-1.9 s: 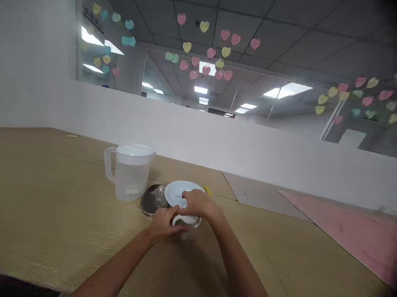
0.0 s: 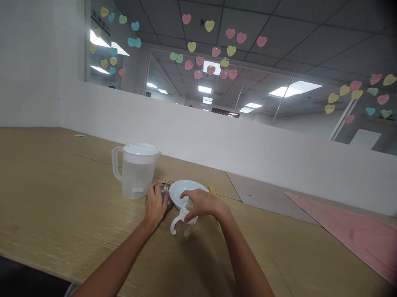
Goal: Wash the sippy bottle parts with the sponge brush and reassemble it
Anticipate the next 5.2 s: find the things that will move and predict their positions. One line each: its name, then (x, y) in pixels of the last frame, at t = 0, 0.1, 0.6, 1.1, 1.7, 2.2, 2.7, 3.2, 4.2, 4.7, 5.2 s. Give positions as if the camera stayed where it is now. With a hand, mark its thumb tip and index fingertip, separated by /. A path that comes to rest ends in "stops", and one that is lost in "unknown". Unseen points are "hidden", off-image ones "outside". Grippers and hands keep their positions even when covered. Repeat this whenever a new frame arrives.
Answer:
clear dome bottle cap: (164, 193) (164, 192) (177, 195) (193, 198) (189, 204) (190, 203) (189, 203) (190, 203) stops
left hand: (166, 192)/(165, 186) (167, 191)/(163, 184) (169, 202)/(167, 195) (185, 227)/(183, 204) (185, 218)/(182, 209) (189, 224)/(184, 200) (190, 223)/(186, 196) (190, 225)/(186, 197) (192, 227)/(190, 201) (192, 230)/(191, 200) (191, 228)/(192, 204)
right hand: (186, 224)/(180, 198) (184, 226)/(181, 197) (171, 210)/(167, 181) (187, 208)/(189, 191) (185, 218)/(185, 202) (189, 219)/(183, 202) (188, 219)/(180, 197) (189, 219)/(181, 201) (186, 220)/(181, 199) (187, 217)/(182, 200) (186, 218)/(184, 196)

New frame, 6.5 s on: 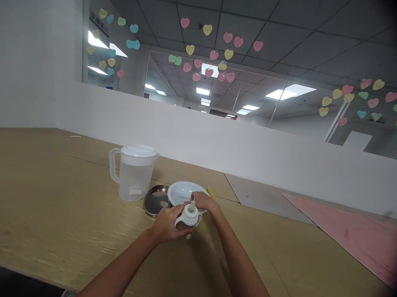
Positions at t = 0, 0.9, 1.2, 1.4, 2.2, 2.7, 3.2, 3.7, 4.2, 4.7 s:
white screw collar ring: (190, 212) (188, 211) (189, 212) (190, 212) (191, 209) (192, 192) (196, 178) (198, 175) (194, 177) (194, 179)
silicone nipple with straw: (192, 205) (192, 206) (191, 207) (191, 206) (192, 203) (194, 188) (199, 174) (201, 172) (197, 174) (197, 176)
left hand: (191, 231)/(191, 204) (191, 230)/(190, 207) (191, 229)/(189, 204) (190, 228)/(189, 205) (190, 229)/(190, 203) (189, 230)/(191, 206) (188, 223)/(187, 202) (184, 215)/(183, 207) stops
right hand: (188, 206)/(191, 203) (185, 221)/(188, 207) (193, 222)/(185, 209) (187, 216)/(186, 206) (199, 201)/(190, 204) (198, 184)/(193, 181) (204, 170)/(202, 167) (206, 169)/(205, 166) (201, 171)/(200, 169) (200, 171)/(199, 169)

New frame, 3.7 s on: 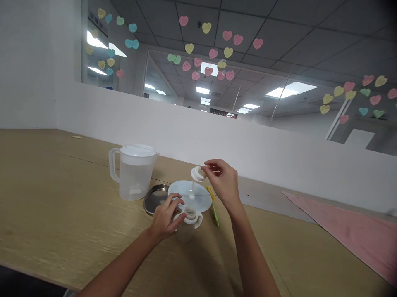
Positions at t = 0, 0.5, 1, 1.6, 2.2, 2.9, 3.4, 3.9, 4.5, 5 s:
white screw collar ring: (198, 174) (194, 176) (194, 178) (196, 177) (214, 185) hidden hidden hidden hidden (173, 196)
silicone nipple with straw: (200, 171) (197, 173) (196, 175) (198, 174) (212, 182) hidden hidden hidden hidden (174, 190)
left hand: (184, 214)/(184, 206) (184, 214)/(186, 204) (183, 213)/(186, 199) (184, 213)/(186, 199) (183, 213)/(185, 199) (183, 212)/(186, 200) (185, 216)/(188, 205) (183, 211)/(184, 196) (177, 200)/(178, 203) (177, 201)/(174, 187)
right hand: (206, 167)/(204, 165) (201, 169)/(200, 168) (200, 170)/(199, 168) (202, 168)/(201, 168) (215, 171)/(206, 170) (190, 196)/(172, 186) (189, 193)/(181, 193) (197, 195)/(194, 196) (192, 186)/(187, 187) (173, 191)/(170, 175)

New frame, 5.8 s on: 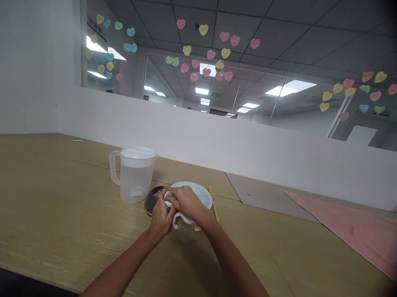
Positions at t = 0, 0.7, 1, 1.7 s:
white screw collar ring: (169, 200) (172, 202) (173, 197) (178, 196)
silicone nipple with straw: (173, 195) (172, 199) (175, 195) (186, 191)
right hand: (166, 199)/(166, 196) (171, 193)/(174, 204) (173, 185)/(167, 190) (183, 182)/(180, 186)

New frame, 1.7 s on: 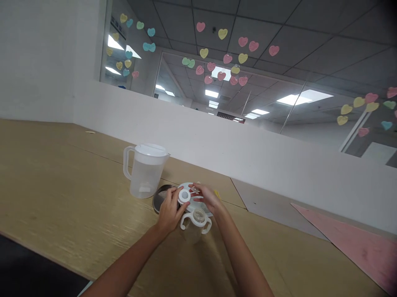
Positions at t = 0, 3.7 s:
white screw collar ring: (184, 196) (190, 205)
right hand: (193, 183)/(189, 187) (235, 220)/(233, 225)

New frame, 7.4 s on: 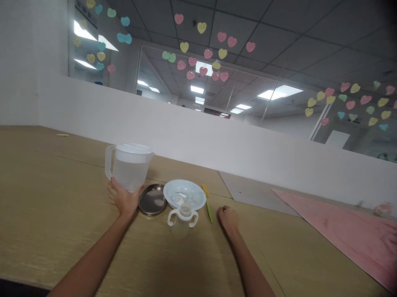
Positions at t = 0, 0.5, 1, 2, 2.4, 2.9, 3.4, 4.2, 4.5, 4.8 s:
right hand: (222, 208)/(221, 212) (226, 212)/(224, 215) (221, 212)/(223, 217) (221, 210)/(220, 214) (216, 211)/(216, 217) stops

